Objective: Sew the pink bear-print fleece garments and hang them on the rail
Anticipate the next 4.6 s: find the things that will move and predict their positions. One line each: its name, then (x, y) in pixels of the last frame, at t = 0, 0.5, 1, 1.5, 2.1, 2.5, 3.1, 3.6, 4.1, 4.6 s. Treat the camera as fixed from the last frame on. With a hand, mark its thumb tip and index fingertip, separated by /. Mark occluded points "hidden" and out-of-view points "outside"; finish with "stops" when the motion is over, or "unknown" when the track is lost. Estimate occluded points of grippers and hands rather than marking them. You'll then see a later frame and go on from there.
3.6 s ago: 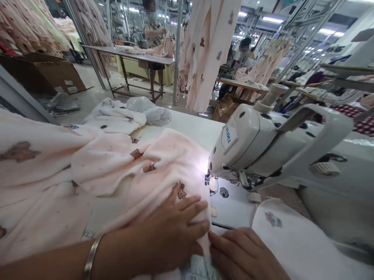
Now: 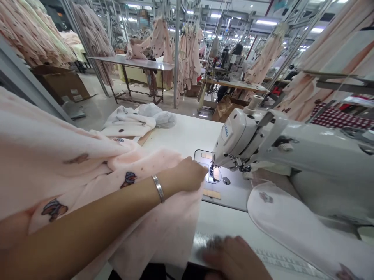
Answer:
pink bear-print fleece garment: (99, 183) (112, 190) (126, 179) (132, 180) (136, 171) (129, 164) (138, 165) (134, 166) (134, 168) (139, 161)
left hand: (194, 177)/(196, 181) (206, 190)/(208, 186) (208, 192)/(213, 177) (208, 196)/(214, 196) (210, 174)/(206, 177) (206, 164)/(208, 158) (204, 185)/(205, 181) (197, 188)/(193, 194) (200, 191)/(199, 188) (209, 181)/(211, 172)
right hand: (208, 258)/(203, 255) (215, 224)/(208, 219) (214, 210)/(206, 201) (219, 223)/(211, 220) (217, 196)/(209, 191) (214, 204)/(210, 194) (220, 192)/(211, 190) (209, 191)/(206, 194) (206, 195)/(204, 196) (215, 189)/(214, 191)

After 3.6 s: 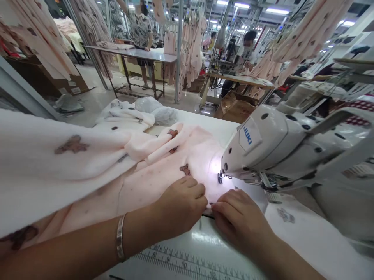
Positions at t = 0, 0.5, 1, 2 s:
pink bear-print fleece garment: (126, 175) (126, 177) (133, 168) (132, 155)
left hand: (203, 204)/(198, 210) (207, 209)/(205, 203) (217, 195)/(219, 182) (213, 176)/(211, 180)
right hand: (218, 209)/(214, 212) (215, 214)/(211, 215) (225, 204)/(222, 207) (235, 187)/(229, 179)

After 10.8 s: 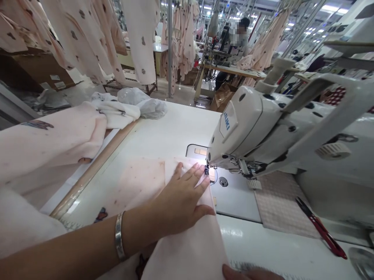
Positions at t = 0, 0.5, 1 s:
pink bear-print fleece garment: (111, 198) (121, 206) (123, 187)
small pale pink fleece panel with rounded edge: (190, 237) (203, 247) (183, 230)
left hand: (215, 209)/(210, 180) (211, 232)/(209, 205) (194, 204)/(202, 184)

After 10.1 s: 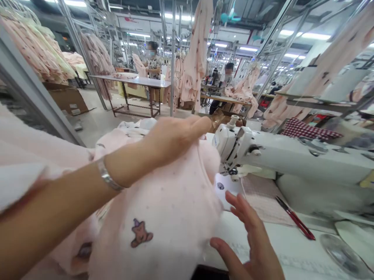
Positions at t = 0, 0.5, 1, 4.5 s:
pink bear-print fleece garment: (140, 206) (141, 207) (36, 192) (144, 197)
left hand: (198, 135)/(198, 140) (172, 126)/(179, 127) (179, 233)/(197, 268) (200, 189)/(199, 191)

